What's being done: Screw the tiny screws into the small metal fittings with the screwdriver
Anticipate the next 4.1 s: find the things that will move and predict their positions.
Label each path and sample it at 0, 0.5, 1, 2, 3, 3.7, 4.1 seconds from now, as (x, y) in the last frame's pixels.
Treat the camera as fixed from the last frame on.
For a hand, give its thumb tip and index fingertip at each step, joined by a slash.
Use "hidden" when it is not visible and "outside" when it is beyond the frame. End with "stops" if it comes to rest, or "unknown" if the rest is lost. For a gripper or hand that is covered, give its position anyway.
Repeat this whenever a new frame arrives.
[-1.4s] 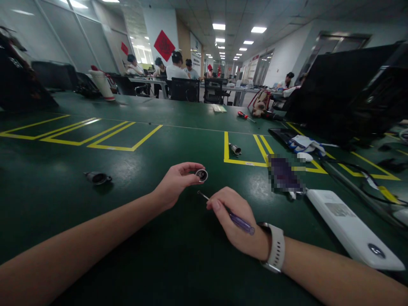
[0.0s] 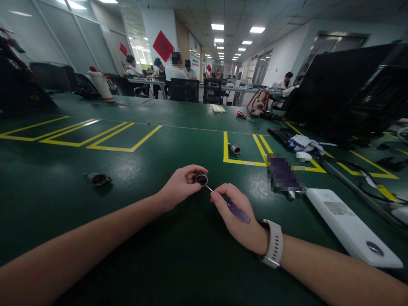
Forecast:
purple-handled screwdriver: (229, 205) (226, 202) (221, 200) (219, 195) (218, 194) (223, 193) (222, 186)
small cylindrical metal fitting: (201, 180) (197, 180) (196, 184) (196, 187) (197, 189) (201, 188) (202, 185)
left hand: (204, 187)/(209, 173) (203, 187)/(199, 178) (206, 185)/(199, 186) (198, 187)/(199, 189) (200, 188)/(201, 191) (202, 186)/(203, 189) (204, 184)/(205, 186)
right hand: (213, 196)/(211, 201) (211, 200)/(213, 200) (210, 202)/(205, 199) (217, 192)/(208, 196) (221, 190)/(212, 196) (221, 190)/(212, 196) (227, 182)/(219, 187)

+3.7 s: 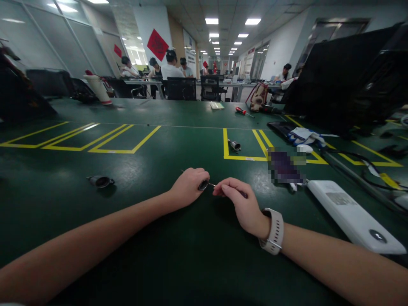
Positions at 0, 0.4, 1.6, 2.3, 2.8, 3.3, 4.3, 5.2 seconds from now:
small cylindrical metal fitting: (203, 185) (204, 182) (203, 179) stops
right hand: (222, 186)/(214, 192) (228, 178)/(221, 183) (230, 180)/(223, 185) (230, 181)/(225, 188) (226, 182)/(218, 187) (218, 187)/(213, 193) (224, 181)/(217, 186) (226, 179)/(220, 184)

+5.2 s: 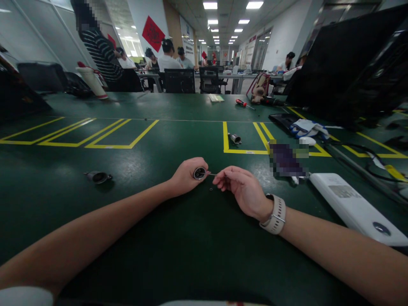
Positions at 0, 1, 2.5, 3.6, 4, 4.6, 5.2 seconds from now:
purple-handled screwdriver: (223, 177) (224, 179) (223, 177) (224, 180) (227, 179) (230, 175) (229, 170)
left hand: (209, 173)/(203, 176) (206, 173)/(204, 176) (208, 173)/(204, 176) (204, 175)/(205, 180) (203, 175)/(205, 180) (204, 173)/(205, 175) (210, 176)/(213, 157)
right hand: (225, 173)/(219, 178) (225, 176)/(221, 182) (225, 173)/(218, 179) (225, 175)/(220, 181) (228, 174)/(224, 181) (229, 172)/(226, 179) (221, 174)/(218, 167)

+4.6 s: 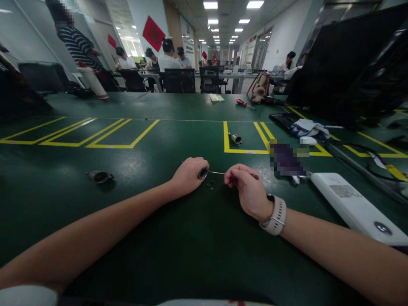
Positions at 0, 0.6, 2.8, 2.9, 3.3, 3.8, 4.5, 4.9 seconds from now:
purple-handled screwdriver: (231, 174) (230, 170) hidden (284, 174) (224, 192) (221, 193) (220, 193) (230, 179)
small cylindrical metal fitting: (203, 173) (207, 170) hidden hidden hidden (143, 141) stops
small cylindrical metal fitting: (100, 177) (100, 177) (100, 177) (100, 177) (100, 177) (100, 177) (169, 192) (205, 197)
left hand: (205, 173)/(205, 174) (211, 176)/(214, 157) (181, 150)/(181, 151) (168, 144)/(169, 146) (156, 138)/(155, 136) (111, 165)/(117, 162) (174, 191)/(172, 194) (211, 198)/(206, 197)
right hand: (230, 171)/(227, 179) (221, 174)/(219, 167) unknown

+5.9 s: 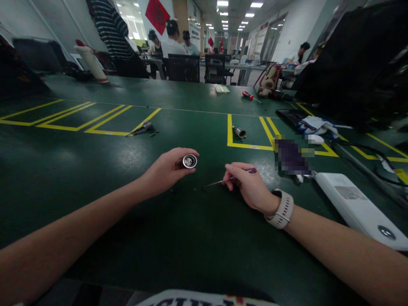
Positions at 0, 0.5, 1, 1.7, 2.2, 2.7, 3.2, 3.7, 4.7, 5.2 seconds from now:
purple-handled screwdriver: (231, 178) (231, 184) (232, 184) (234, 183) (230, 199) (225, 199) (222, 204) (219, 207) (221, 202) (224, 207)
small cylindrical metal fitting: (189, 162) (196, 173) (197, 175) (195, 172) (197, 167) (196, 171) (197, 175) (197, 177) (191, 168) (194, 168)
left hand: (194, 171)/(197, 156) (199, 183)/(205, 168) (201, 188)/(206, 169) (196, 182)/(204, 165) (202, 176)/(203, 160) (201, 177)/(204, 162) (202, 177)/(204, 168) (202, 177)/(206, 170) (198, 171)/(201, 160) (198, 171)/(199, 160)
right hand: (226, 165)/(225, 181) (220, 175)/(221, 192) (220, 175)/(222, 193) (221, 173)/(221, 191) (214, 193)/(223, 207) (214, 199)/(211, 202) (211, 204)/(212, 207) (207, 209)/(212, 211) (208, 203)/(213, 212) (210, 205)/(217, 217)

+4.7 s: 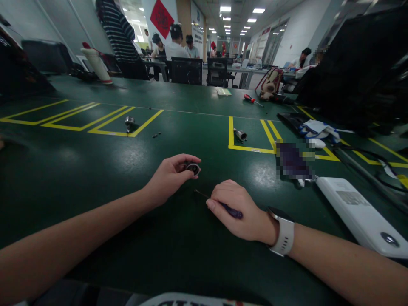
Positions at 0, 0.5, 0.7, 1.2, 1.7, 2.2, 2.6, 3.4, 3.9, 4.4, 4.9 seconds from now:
purple-handled screwdriver: (222, 205) (224, 210) (226, 211) (222, 206) (221, 212) (221, 212) (201, 204) (193, 206) (212, 210) (222, 196) (220, 199)
small cylindrical metal fitting: (193, 170) (195, 170) (195, 169) (198, 176) (197, 177) (192, 170) (183, 156) (182, 156) (186, 158) (191, 165) (195, 173)
left hand: (199, 173)/(202, 162) (200, 173)/(200, 162) (200, 173)/(199, 161) (203, 178)/(206, 169) (202, 176)/(207, 169) (196, 170)/(201, 162) (189, 156)/(190, 149) (187, 159)/(189, 148) (187, 161)/(190, 151) (192, 166)/(196, 158) (198, 173)/(203, 166)
right hand: (209, 205)/(213, 215) (211, 207)/(218, 220) (215, 209)/(213, 216) (210, 204)/(209, 207) (210, 208)/(209, 210) (207, 212)/(204, 217) (190, 213)/(183, 204) (180, 215)/(176, 209) (196, 204)/(198, 227) (212, 191)/(201, 195) (209, 192)/(202, 198)

